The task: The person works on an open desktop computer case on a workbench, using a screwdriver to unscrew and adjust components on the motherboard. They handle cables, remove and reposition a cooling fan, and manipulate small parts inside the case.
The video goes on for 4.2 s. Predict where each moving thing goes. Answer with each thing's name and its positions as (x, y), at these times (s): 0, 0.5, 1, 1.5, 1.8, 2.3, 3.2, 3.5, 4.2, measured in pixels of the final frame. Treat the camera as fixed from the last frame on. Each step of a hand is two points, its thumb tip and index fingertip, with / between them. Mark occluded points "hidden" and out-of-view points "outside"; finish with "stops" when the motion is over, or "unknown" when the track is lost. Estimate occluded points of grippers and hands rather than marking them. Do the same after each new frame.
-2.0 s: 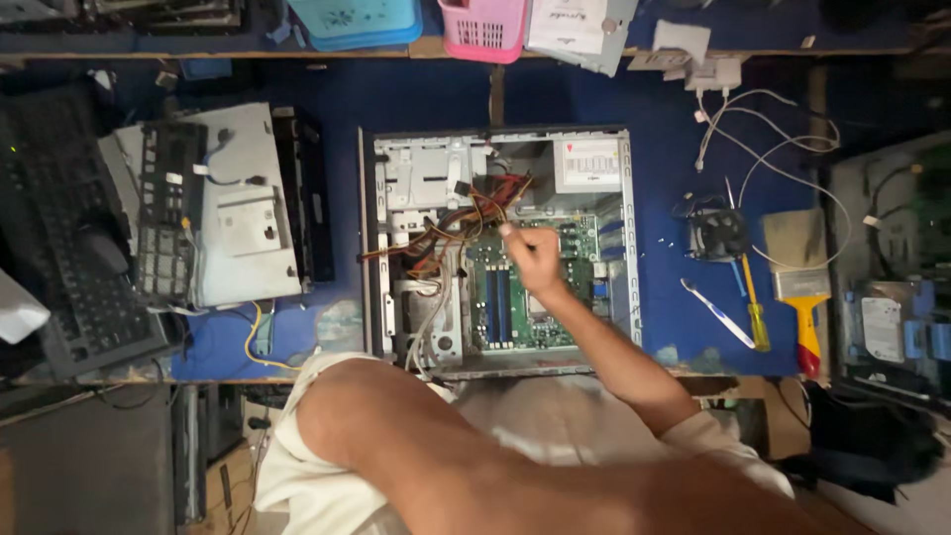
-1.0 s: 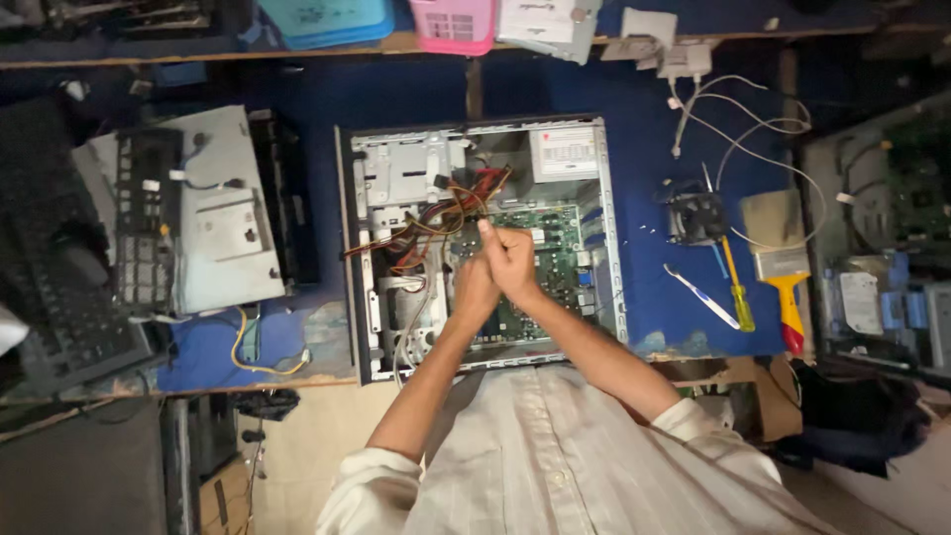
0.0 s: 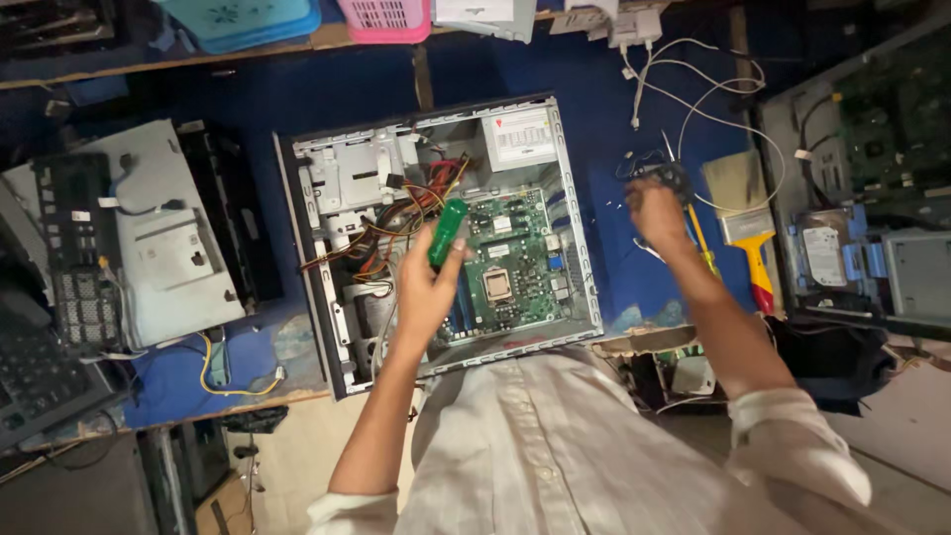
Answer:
green-handled screwdriver: (443, 242) (396, 321) (410, 343) (410, 367) (396, 385) (444, 404) (481, 371) (477, 364) (484, 347)
left hand: (460, 243)/(457, 225) (417, 318)/(416, 307) (428, 343)/(430, 327) (416, 379)/(406, 356) (399, 395)/(387, 375) (441, 415)/(434, 397) (478, 384)/(471, 365) (476, 379)/(466, 359) (481, 361)/(475, 342)
right hand: (630, 189)/(623, 177) (608, 213)/(600, 202) (621, 211)/(623, 205) (513, 343)/(503, 334) (513, 359)/(506, 355) (539, 390)/(531, 386) (567, 365)/(564, 365) (563, 364)/(555, 367) (570, 351)/(566, 347)

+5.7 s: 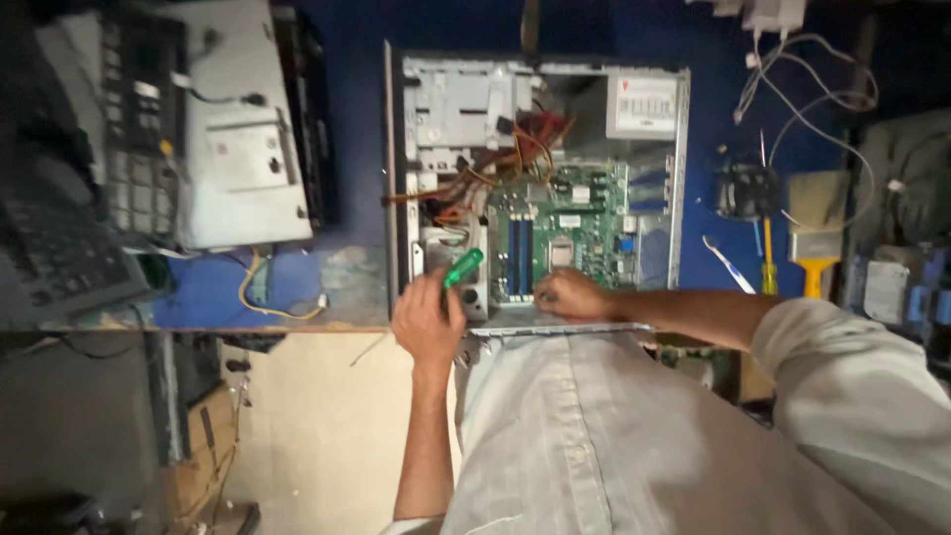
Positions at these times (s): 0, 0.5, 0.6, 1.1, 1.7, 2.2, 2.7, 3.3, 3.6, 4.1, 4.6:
green-handled screwdriver: (455, 273) (464, 284) (465, 285) (463, 303) (441, 328) (422, 327) (606, 329) (601, 343) (607, 375) (587, 374) (577, 377)
left hand: (449, 288)/(444, 268) (458, 296)/(455, 276) (458, 296)/(456, 277) (456, 313)/(456, 295) (433, 337)/(431, 322) (416, 338)/(414, 320) (583, 340)/(590, 305) (512, 332)/(517, 321) (514, 333)/(511, 322) (511, 339)/(511, 331) (509, 341)/(515, 338)
right hand: (535, 309)/(535, 304) (541, 313)/(540, 308) (541, 313)/(541, 308) (541, 318)/(537, 311) (523, 338)/(518, 326) (509, 318)/(502, 313) (605, 336)/(610, 309) (593, 351)/(593, 332) (609, 379)/(614, 362) (588, 378)/(595, 367) (578, 382)/(584, 372)

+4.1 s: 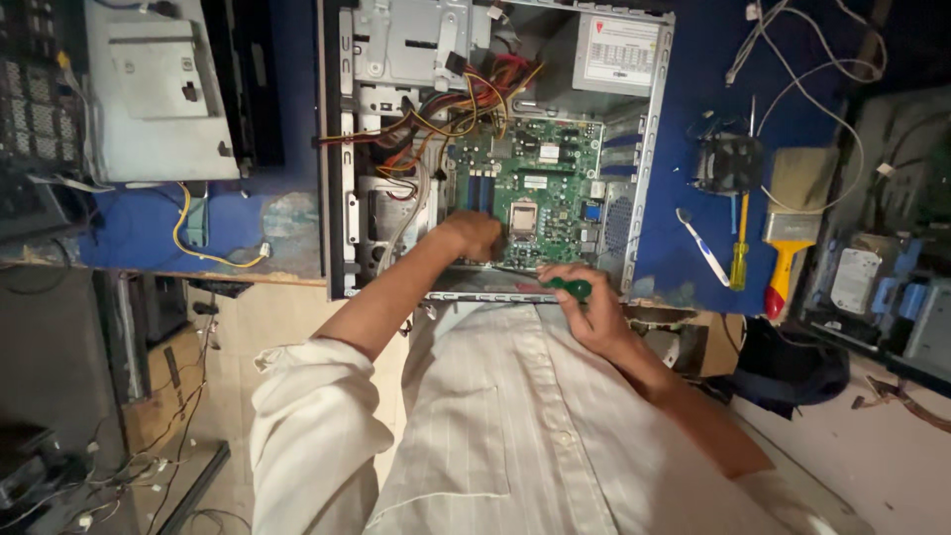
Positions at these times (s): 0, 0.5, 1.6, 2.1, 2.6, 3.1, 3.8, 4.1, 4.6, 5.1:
green-handled screwdriver: (557, 284) (547, 287) (511, 250) (485, 272) (469, 264) (469, 262) (475, 261) (481, 257) (472, 247) (475, 266)
left hand: (486, 258)/(487, 251) (484, 261)/(491, 259) (484, 254)/(499, 243) (477, 287)/(485, 260) (472, 273)/(475, 251) (470, 273)/(480, 248) (475, 270)/(474, 247) (478, 269)/(473, 247) (475, 261)/(470, 241) (468, 273)/(472, 253)
right hand: (558, 289)/(566, 276) (547, 294)/(554, 282) (495, 293)/(490, 293) (456, 273)/(491, 266) (486, 285)/(472, 256) (469, 277)/(474, 251) (475, 279)/(476, 253) (463, 262)/(475, 254) (485, 222)/(486, 252) (483, 283)/(471, 250)

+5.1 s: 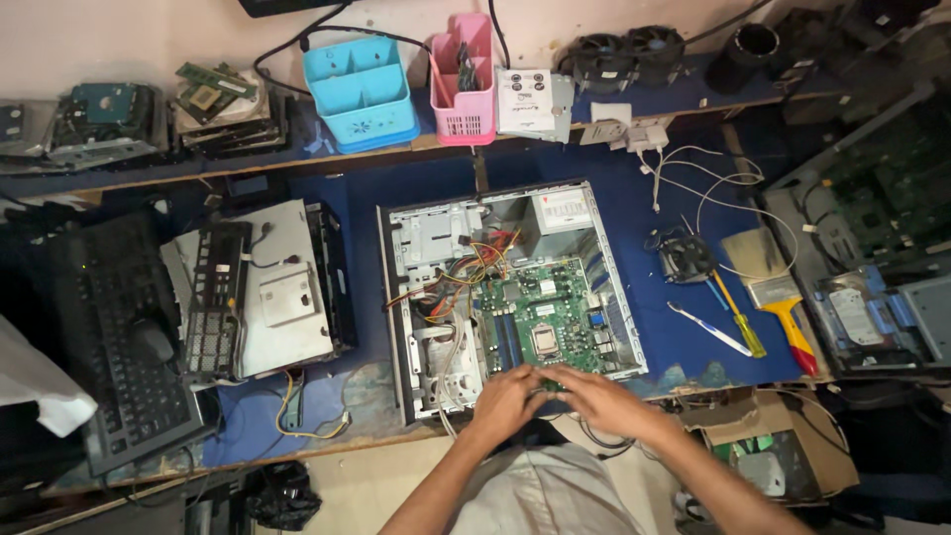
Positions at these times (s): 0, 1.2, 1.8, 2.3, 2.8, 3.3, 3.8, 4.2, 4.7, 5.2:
green-handled screwdriver: (548, 386) (540, 388) (539, 391) (546, 390) (551, 393) (550, 402) (542, 418) (537, 407) (526, 385) (552, 404)
left hand: (545, 397)/(542, 380) (538, 396)/(534, 379) (534, 399)/(533, 380) (540, 401)/(529, 383) (547, 406)/(550, 390) (536, 409)/(535, 400) (532, 418)/(539, 394) (545, 417)/(548, 400) (520, 393)/(539, 365) (545, 415)/(547, 396)
right hand: (560, 396)/(542, 370) (547, 396)/(538, 368) (540, 401)/(537, 376) (546, 400)/(550, 380) (547, 380)/(555, 397) (535, 397)/(546, 404) (535, 420)/(541, 417) (567, 427)/(539, 403) (575, 419)/(568, 400) (529, 415)/(550, 412)

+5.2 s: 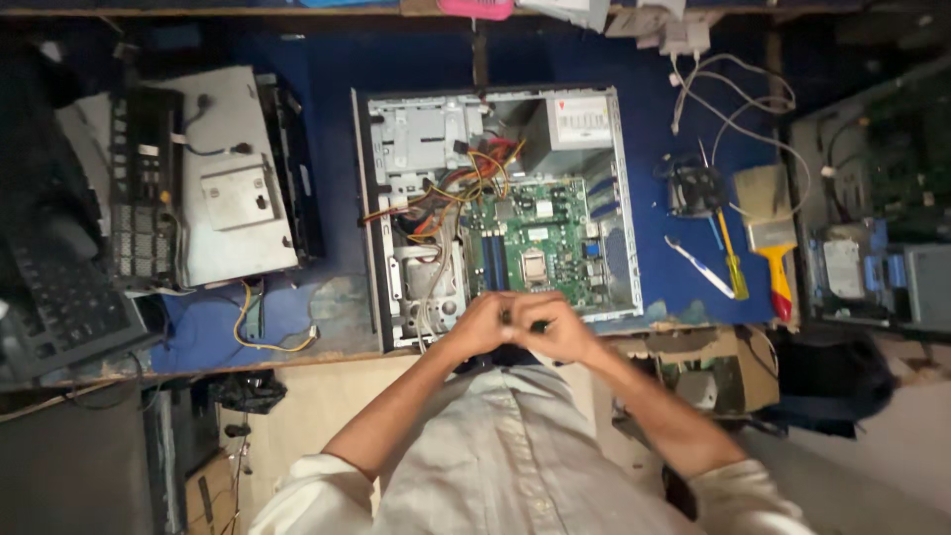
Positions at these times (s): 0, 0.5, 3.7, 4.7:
green-handled screwdriver: (532, 325) (512, 306) hidden hidden
left hand: (522, 333)/(526, 315) (525, 328)/(535, 291) unknown
right hand: (509, 336)/(530, 334) (511, 318)/(523, 334) (619, 208)/(619, 209) (568, 193)/(565, 192)

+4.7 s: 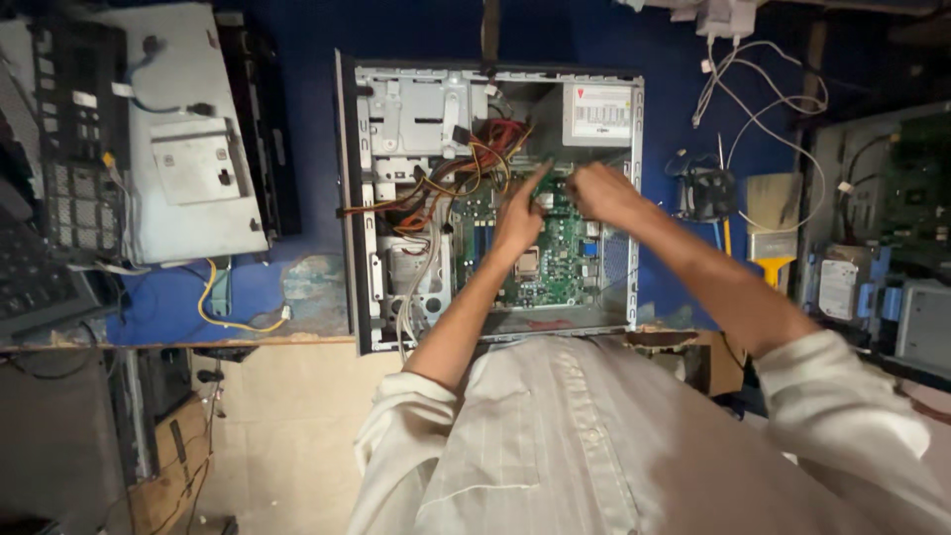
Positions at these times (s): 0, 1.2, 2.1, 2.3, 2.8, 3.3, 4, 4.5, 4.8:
green-handled screwdriver: hidden (859, 240) (621, 279) (622, 281) (624, 283) (625, 286) (743, 255) (634, 213) (628, 212)
left hand: (542, 202)/(549, 161) (559, 205)/(563, 194) (578, 215)/(578, 211) (576, 218)/(579, 217) (571, 220)/(573, 219) (575, 221)/(581, 212) (568, 191)/(588, 177) (581, 224)/(591, 214) (575, 225)/(587, 214)
right hand: (575, 197)/(572, 195) (825, 253)/(811, 261) (612, 283)/(622, 272) (612, 285)/(621, 276) (613, 286)/(623, 278) (613, 289)/(625, 279) (756, 266)/(764, 245) (628, 216)/(642, 201) (621, 213)/(636, 200)

